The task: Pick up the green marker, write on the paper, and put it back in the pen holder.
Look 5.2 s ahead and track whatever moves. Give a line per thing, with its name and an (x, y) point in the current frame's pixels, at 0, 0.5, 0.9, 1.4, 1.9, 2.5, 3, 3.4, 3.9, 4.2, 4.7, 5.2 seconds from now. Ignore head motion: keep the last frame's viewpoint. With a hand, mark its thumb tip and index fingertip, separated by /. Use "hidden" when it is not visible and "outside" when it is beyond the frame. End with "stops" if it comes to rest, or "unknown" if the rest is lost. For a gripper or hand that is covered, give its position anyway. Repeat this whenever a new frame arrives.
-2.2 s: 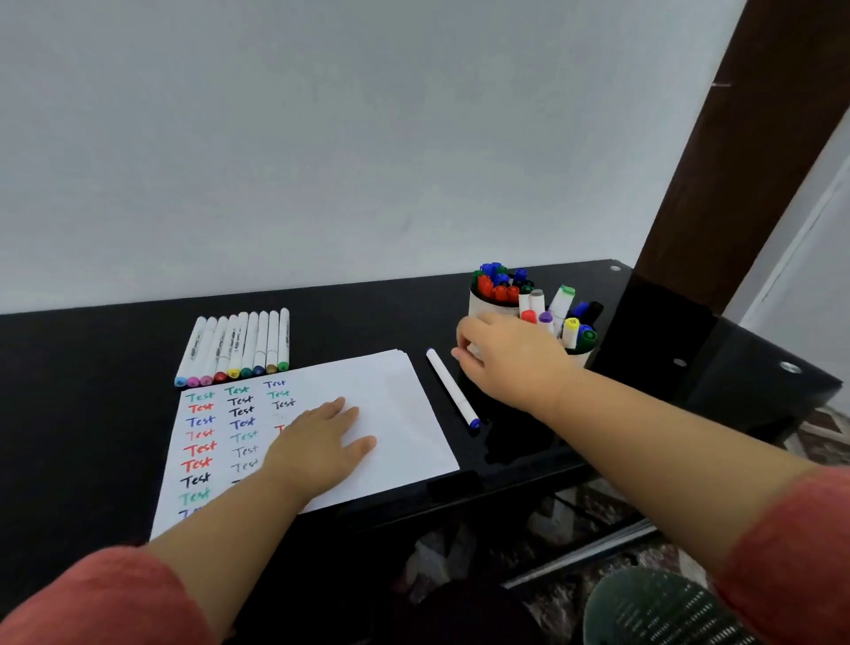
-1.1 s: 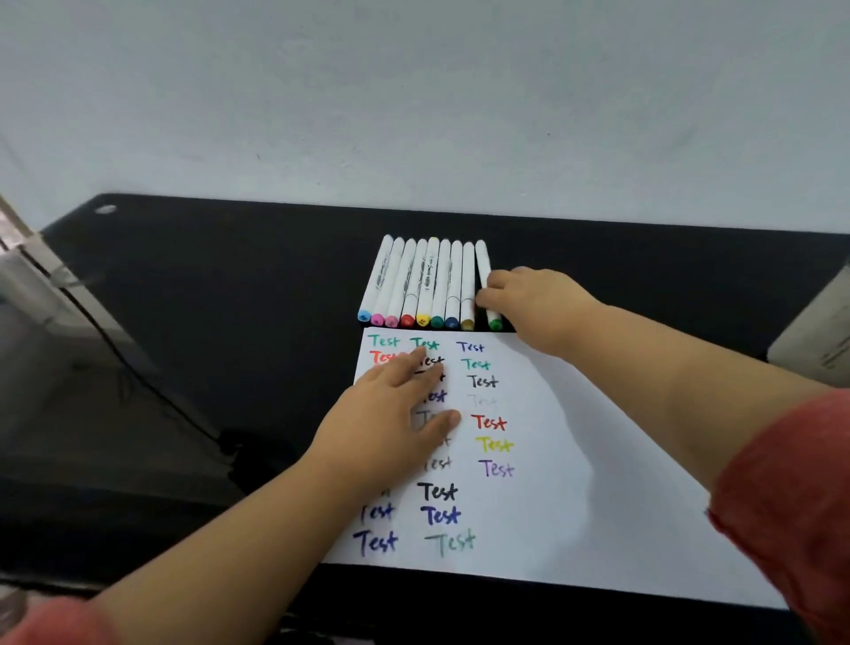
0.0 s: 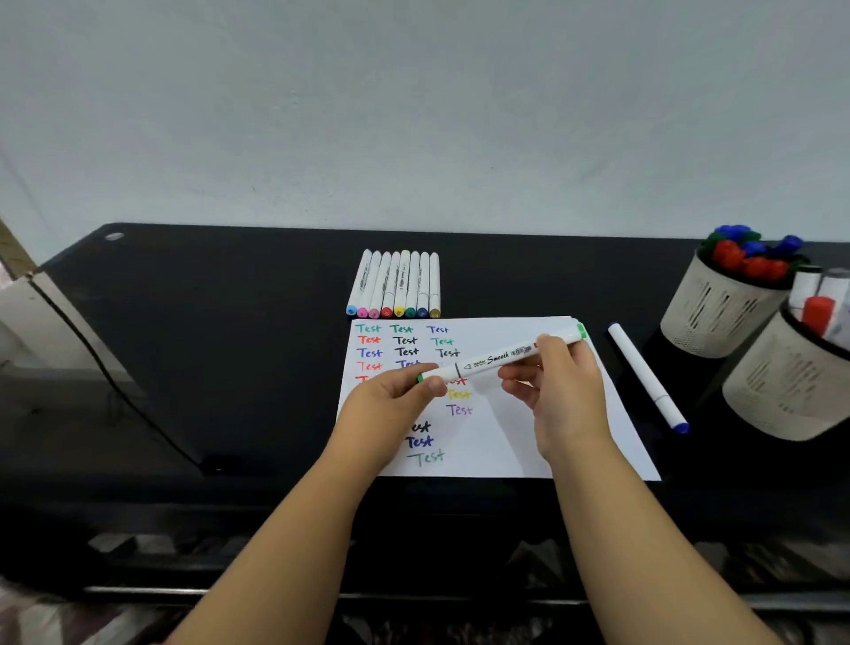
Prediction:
white marker with green ends: (505, 355) (497, 356) (501, 360) (549, 350) (532, 379) (531, 382) (535, 383) (543, 381) (547, 379) (567, 368) (530, 369) (530, 368)
white cap of green marker: (440, 375) (432, 388) (438, 394) (415, 391) (411, 376) (415, 378) (417, 377) (416, 379) (421, 383) (431, 390) (448, 394) (444, 400)
left hand: (441, 374)/(449, 367) (447, 390)/(454, 394) (446, 391)/(448, 406) (420, 385)/(427, 396) (416, 372)/(423, 388) (418, 372)/(426, 382) (421, 374)/(426, 386) (421, 374)/(424, 383) (424, 378)/(429, 383) (439, 390)/(437, 375) (460, 396)/(464, 378) (454, 400)/(459, 401)
right hand: (539, 341)/(530, 339) (471, 345)/(469, 362) (470, 345)/(471, 371) (515, 334)/(506, 349) (480, 374)/(500, 402) (484, 380)/(505, 406) (489, 379)/(509, 405) (500, 376)/(518, 402) (504, 376)/(522, 400) (518, 354)/(536, 380) (480, 353)/(495, 376) (493, 378)/(490, 374)

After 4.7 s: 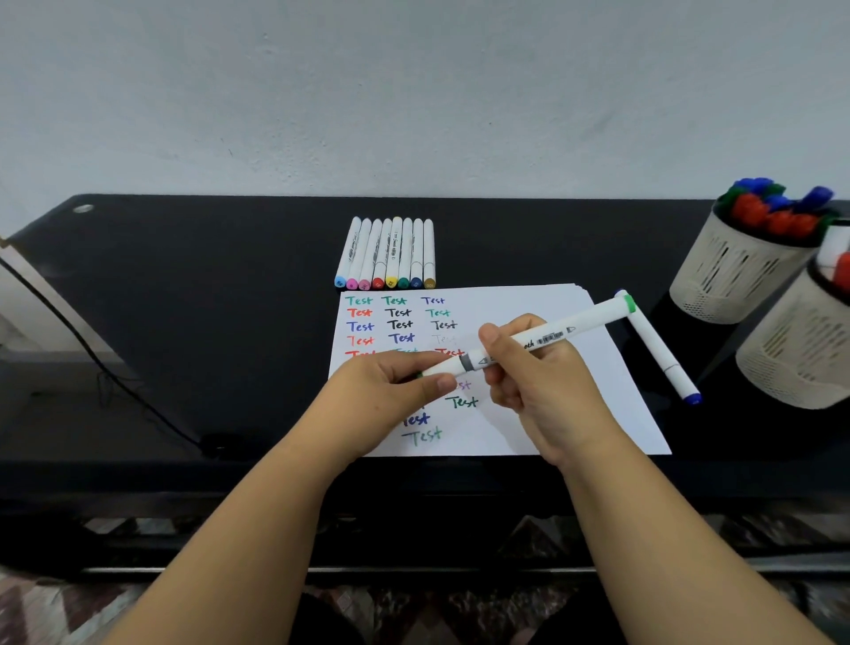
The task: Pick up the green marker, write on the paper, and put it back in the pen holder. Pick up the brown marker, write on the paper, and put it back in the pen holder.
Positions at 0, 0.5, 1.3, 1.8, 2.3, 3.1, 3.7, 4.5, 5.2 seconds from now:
white marker with green ends: (534, 339) (534, 338) (506, 324) (479, 332) (712, 306) outside outside outside outside
white cap of green marker: (444, 368) (439, 374) (430, 362) (424, 360) hidden hidden hidden hidden hidden
left hand: (457, 370)/(461, 351) (450, 374)/(456, 375) (445, 365)/(456, 359) (435, 360)/(445, 378) (560, 367)/(535, 328) (614, 391)/(574, 324) (611, 391)/(573, 327) (606, 392)/(572, 334) (447, 350)/(426, 304)
right hand: (478, 323)/(496, 347) (494, 349)/(490, 345) (465, 320)/(466, 336) (478, 350)/(460, 318) (690, 307)/(688, 282) outside outside outside (520, 279)/(516, 266)

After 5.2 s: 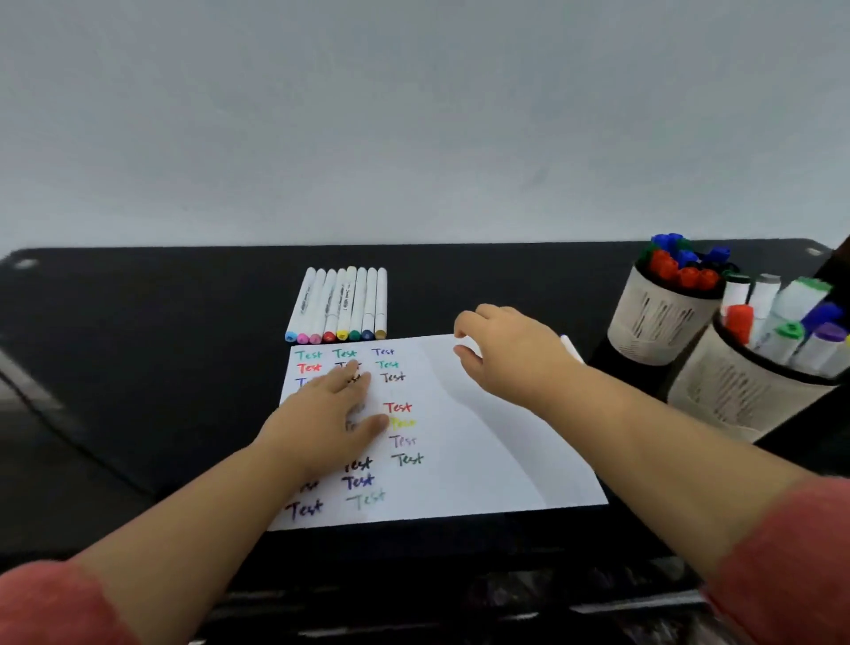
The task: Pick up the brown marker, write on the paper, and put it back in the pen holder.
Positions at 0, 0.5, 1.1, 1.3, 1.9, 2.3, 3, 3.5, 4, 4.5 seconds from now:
white marker with brown ends: (381, 303) (381, 302) (412, 291) (438, 338) (443, 395) (445, 395) (458, 360) (404, 400) (431, 399) (434, 395)
white cap of brown marker: hidden hidden hidden hidden (500, 367) (495, 365) (468, 319) (353, 425) (360, 434) (366, 437)
left hand: (390, 407)/(372, 358) (370, 399)/(355, 348) (371, 403)/(353, 352) (375, 394)/(348, 347) (380, 440)/(384, 419) (384, 439)/(388, 411) (365, 415)/(373, 406) (362, 420)/(367, 419) (377, 429)/(379, 429) (380, 433)/(384, 447)
right hand: (456, 335)/(454, 321) (403, 320)/(369, 306) (415, 295)/(417, 286) (459, 329)/(462, 323) (436, 375)/(419, 396) (417, 383)/(404, 405) (427, 367)/(429, 381) (404, 408)/(392, 369) (406, 373)/(405, 411) (404, 383)/(397, 411)

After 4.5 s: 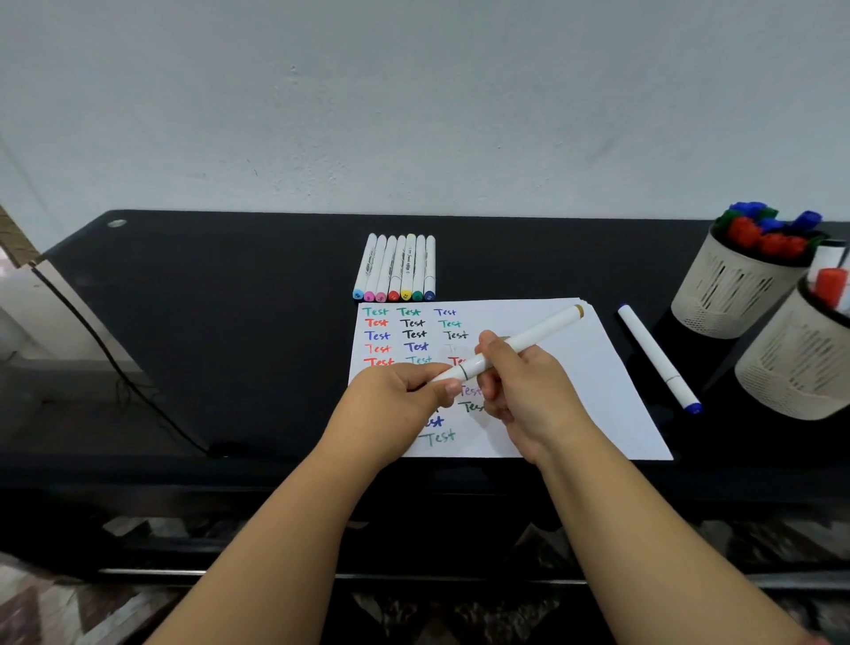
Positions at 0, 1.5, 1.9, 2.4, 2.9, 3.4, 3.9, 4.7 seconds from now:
white marker with brown ends: (510, 346) (570, 339) (561, 376) (556, 378) (557, 378) (563, 378) (570, 374) (569, 353)
white cap of brown marker: (448, 378) (432, 368) (421, 368) (424, 370) (426, 373) (428, 376) (427, 376) (456, 382)
left hand: (462, 374)/(469, 384) (440, 363)/(447, 377) (429, 360)/(437, 369) (432, 362)/(438, 368) (436, 365)/(440, 380) (437, 368)/(442, 383) (434, 368)/(435, 368) (471, 383)/(473, 360)
right hand: (482, 333)/(475, 357) (532, 321)/(526, 331) (509, 363)/(527, 395) (507, 366)/(531, 397) (510, 369)/(532, 395) (520, 370)/(544, 399) (526, 366)/(543, 394) (515, 334)/(534, 359)

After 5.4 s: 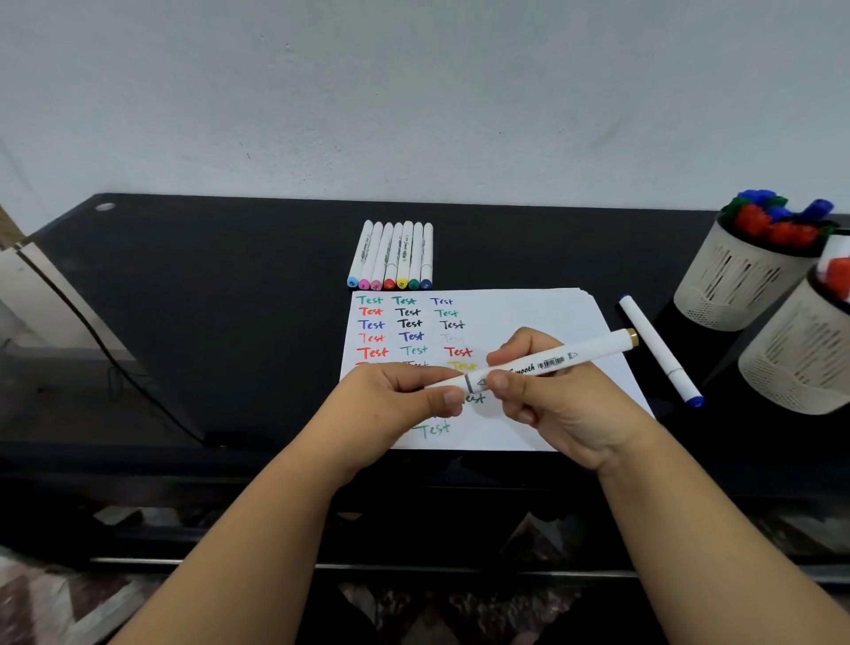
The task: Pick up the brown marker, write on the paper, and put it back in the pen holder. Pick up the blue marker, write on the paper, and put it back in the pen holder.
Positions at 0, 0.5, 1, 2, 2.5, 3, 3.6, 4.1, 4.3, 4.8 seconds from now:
white marker with brown ends: (537, 363) (523, 348) (508, 362) (621, 322) (622, 323) (632, 345) stops
white marker with dark blue ends: (428, 255) (428, 255) (428, 255) (428, 255) (428, 255) (428, 255) (432, 254) (462, 242) (483, 268) (504, 349)
white cap of brown marker: (448, 386) (437, 365) (439, 361) hidden hidden hidden hidden hidden hidden hidden
white cap of blue marker: hidden hidden hidden hidden hidden hidden hidden hidden (444, 266) (436, 371)
left hand: (462, 385)/(469, 371) (450, 362)/(462, 347) (450, 360)/(456, 335) (499, 358)/(473, 311) (498, 360)/(472, 314) (433, 349)/(407, 304) (409, 341)/(392, 295) (407, 342)/(388, 296) (414, 341)/(390, 290) (446, 373)/(443, 340)
right hand: (468, 407)/(500, 371) (486, 357)/(486, 346) (522, 369)/(513, 356) (645, 355)/(632, 325) (642, 356)/(632, 329) (520, 292)/(522, 280) (448, 270)/(413, 251) (467, 258)/(460, 240) (486, 274)/(495, 263) (532, 329)/(513, 339)

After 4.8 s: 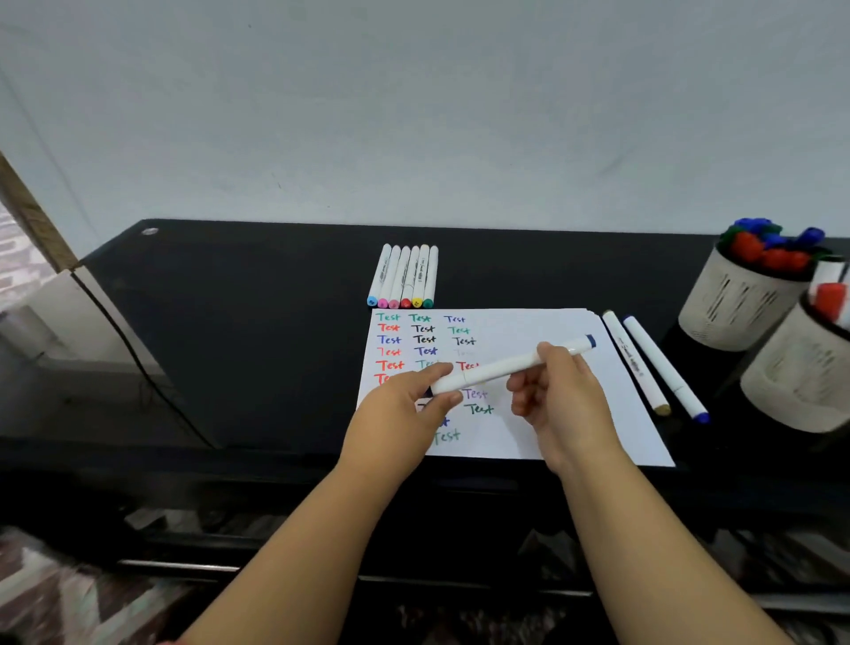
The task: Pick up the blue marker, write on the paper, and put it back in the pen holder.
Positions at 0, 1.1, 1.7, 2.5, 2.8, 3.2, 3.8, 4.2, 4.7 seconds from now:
white marker with dark blue ends: (513, 364) (539, 344) (549, 353) (563, 376) (570, 388) (557, 395) (559, 399) (563, 399) (568, 398)
white cap of blue marker: (449, 383) (419, 385) (425, 383) (425, 385) stops
left hand: (459, 385)/(456, 355) (426, 384)/(432, 375) (429, 379)/(425, 360) (432, 382)/(436, 373) (432, 380)/(438, 380) (432, 382)/(440, 377) (436, 384)/(445, 384) (437, 385)/(443, 378) (436, 385)/(441, 377)
right hand: (538, 346)/(521, 355) (535, 327)/(530, 344) (536, 346)/(521, 343) (529, 355)/(521, 370) (519, 371)/(541, 392) (509, 377)/(536, 405) (510, 382)/(537, 408) (514, 382)/(541, 408) (522, 381)/(544, 406)

